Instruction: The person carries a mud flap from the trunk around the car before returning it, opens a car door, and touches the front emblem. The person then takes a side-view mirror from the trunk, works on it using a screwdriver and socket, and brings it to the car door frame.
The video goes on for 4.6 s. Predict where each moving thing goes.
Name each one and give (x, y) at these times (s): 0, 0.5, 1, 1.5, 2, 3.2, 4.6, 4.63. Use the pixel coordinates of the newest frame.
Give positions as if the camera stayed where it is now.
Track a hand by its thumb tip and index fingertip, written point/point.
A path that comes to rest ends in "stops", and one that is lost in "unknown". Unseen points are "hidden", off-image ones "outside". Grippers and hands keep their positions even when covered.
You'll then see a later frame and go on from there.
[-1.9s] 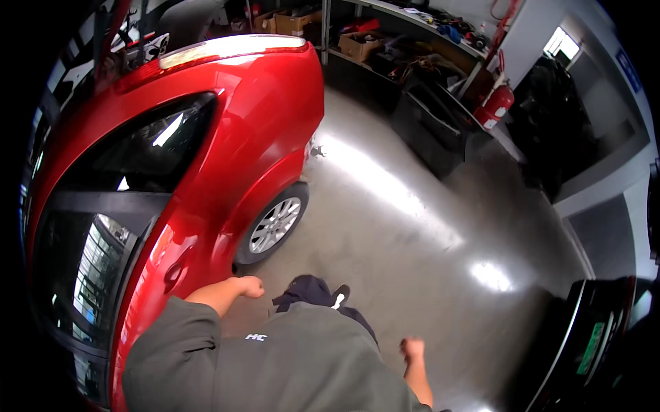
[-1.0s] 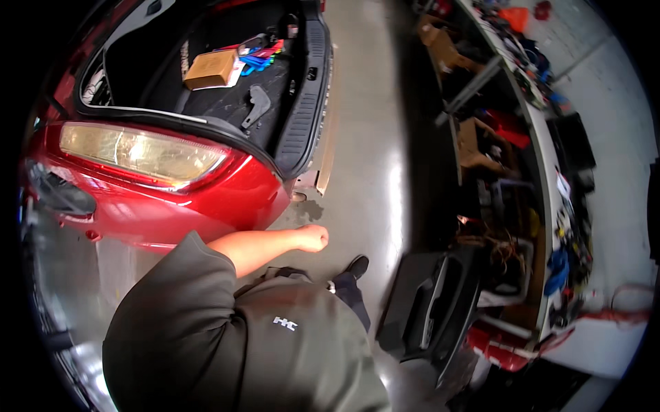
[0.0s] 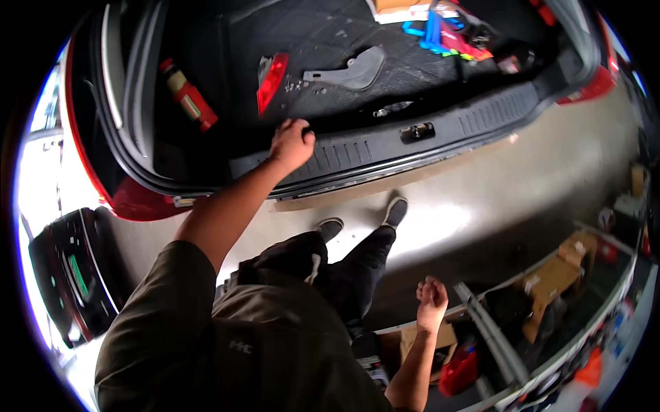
dark gray mud flap: (357, 73) (357, 73) (363, 88) (363, 83) (370, 88) (433, 95) (267, 377) (257, 376)
left hand: (309, 132)/(305, 125) (310, 144)/(306, 143) (317, 151)/(312, 149) (312, 150)/(311, 148) (313, 153)/(312, 150) (307, 149)/(303, 147) (272, 392)/(267, 381) (263, 393)/(260, 381)
right hand: (428, 285)/(428, 280) (400, 87)/(394, 72) (389, 90)/(383, 73) (386, 90)/(388, 73) (401, 91)/(399, 72) (475, 111)/(470, 97) (278, 360)/(259, 350) (268, 359)/(250, 348)

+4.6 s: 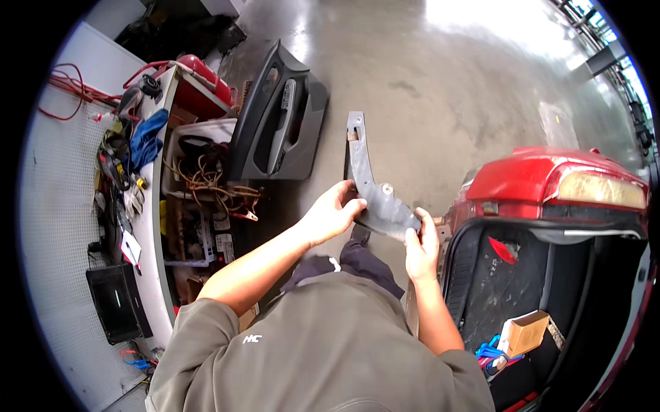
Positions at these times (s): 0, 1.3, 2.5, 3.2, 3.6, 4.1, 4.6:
dark gray mud flap: (373, 197) (507, 9) (572, 44) (597, 74) (610, 86) (624, 112) (628, 131)
left hand: (360, 204)/(351, 186) (498, 1)/(497, 4) (571, 39)/(568, 38) (600, 73)/(596, 70) (612, 85)/(609, 83) (627, 116)/(626, 113) (629, 132)/(629, 131)
right hand: (408, 231)/(418, 212) (518, 32)/(525, 27) (571, 99)/(570, 100) (566, 98)/(565, 96) (600, 114)/(599, 115) (588, 105)/(588, 105) (599, 113)/(600, 112)

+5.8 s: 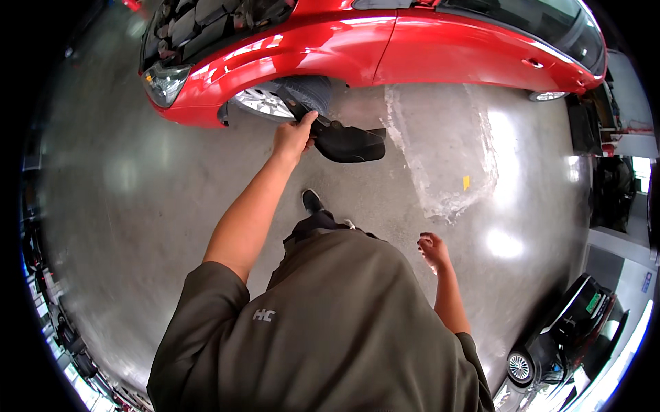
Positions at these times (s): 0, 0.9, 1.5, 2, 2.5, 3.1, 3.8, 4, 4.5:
dark gray mud flap: (336, 137) (430, 171) (486, 152) (517, 124) (553, 117) (587, 145) (586, 129) (592, 123) (605, 128)
left hand: (315, 115)/(311, 132) (429, 146)/(416, 157) (497, 132)/(479, 128) (515, 110)/(506, 109) (551, 109)/(546, 104) (585, 141)/(582, 137) (586, 124)/(583, 121) (591, 120)/(589, 118) (606, 125)/(603, 122)
right hand: (420, 242)/(419, 238) (412, 303)/(410, 299) (429, 288)/(426, 285) (471, 248)/(468, 246) (507, 227)/(503, 227) (543, 222)/(541, 222) (549, 200)/(546, 201) (577, 187)/(575, 187) (578, 182)/(578, 182)

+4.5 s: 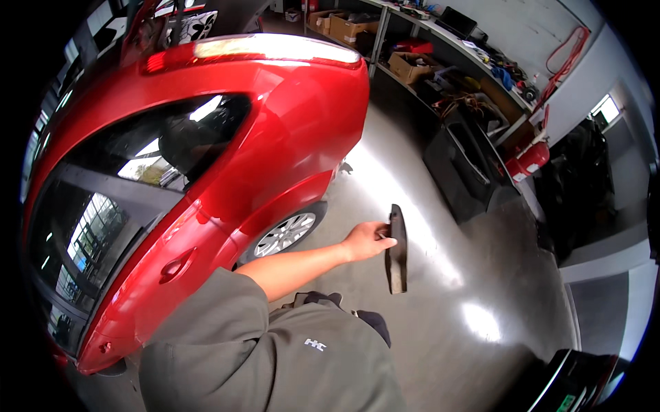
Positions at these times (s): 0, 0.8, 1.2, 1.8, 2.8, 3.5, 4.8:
dark gray mud flap: (397, 250) (434, 118) (409, 73) (350, 58) (293, 47) (306, 21) (252, 38)
left hand: (393, 242)/(392, 232) (428, 112)/(423, 116) (403, 69)/(400, 76) (343, 59)/(348, 64) (290, 48)/(291, 50) (304, 21)/(302, 23) (249, 37)/(253, 41)
right hand: (382, 370)/(379, 372) (501, 182)/(499, 181) (473, 168)/(471, 169) (422, 63)/(422, 63) (377, 44)/(377, 46) (359, 34)/(359, 37) (285, 16)/(284, 19)

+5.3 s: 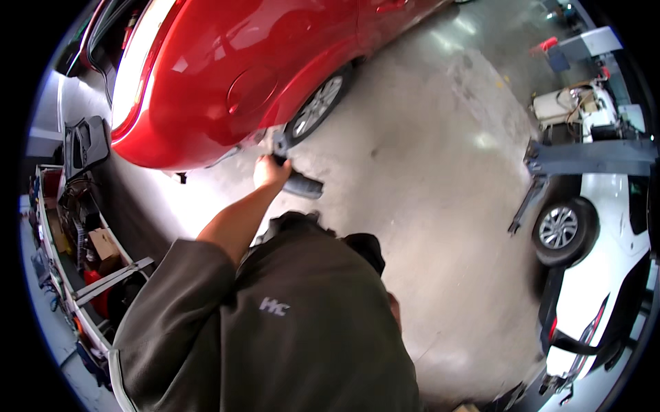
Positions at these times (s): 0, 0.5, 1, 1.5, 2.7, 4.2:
dark gray mud flap: (294, 180) (254, 221) (272, 247) (256, 267) (177, 237) (172, 70)
left hand: (284, 163)/(270, 163) (242, 212)/(238, 228) (261, 260)/(265, 266) (233, 309)/(237, 306) (230, 336)/(236, 336) (75, 174)/(76, 174)
right hand: (380, 293)/(380, 289) (457, 201)/(455, 200) (421, 189)/(417, 188) (309, 286)/(300, 270) (132, 250)/(137, 251) (123, 160)/(125, 162)

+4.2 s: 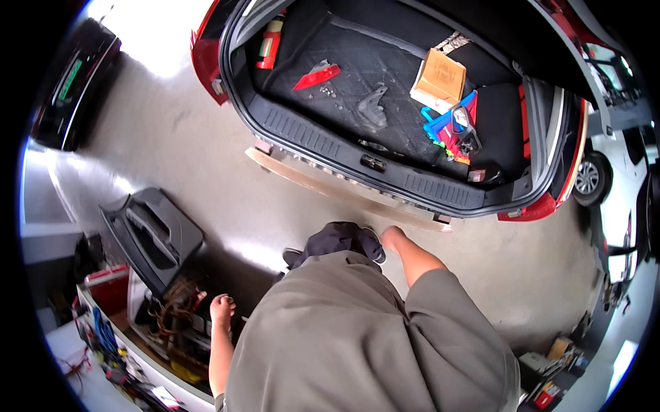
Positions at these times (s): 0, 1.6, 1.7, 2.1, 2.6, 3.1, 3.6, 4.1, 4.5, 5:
left hand: (225, 296)/(228, 294) (137, 153)/(140, 154) (137, 162)/(139, 164) (150, 194)/(153, 196) (163, 97)/(166, 99) (184, 60)/(185, 61) outside outside outside outside
right hand: (380, 237)/(380, 237) (228, 143)/(229, 147) (221, 136)/(223, 140) (256, 178)/(261, 180) (258, 106)/(260, 110) (267, 21)/(268, 25) (288, 25)/(286, 27) outside outside outside

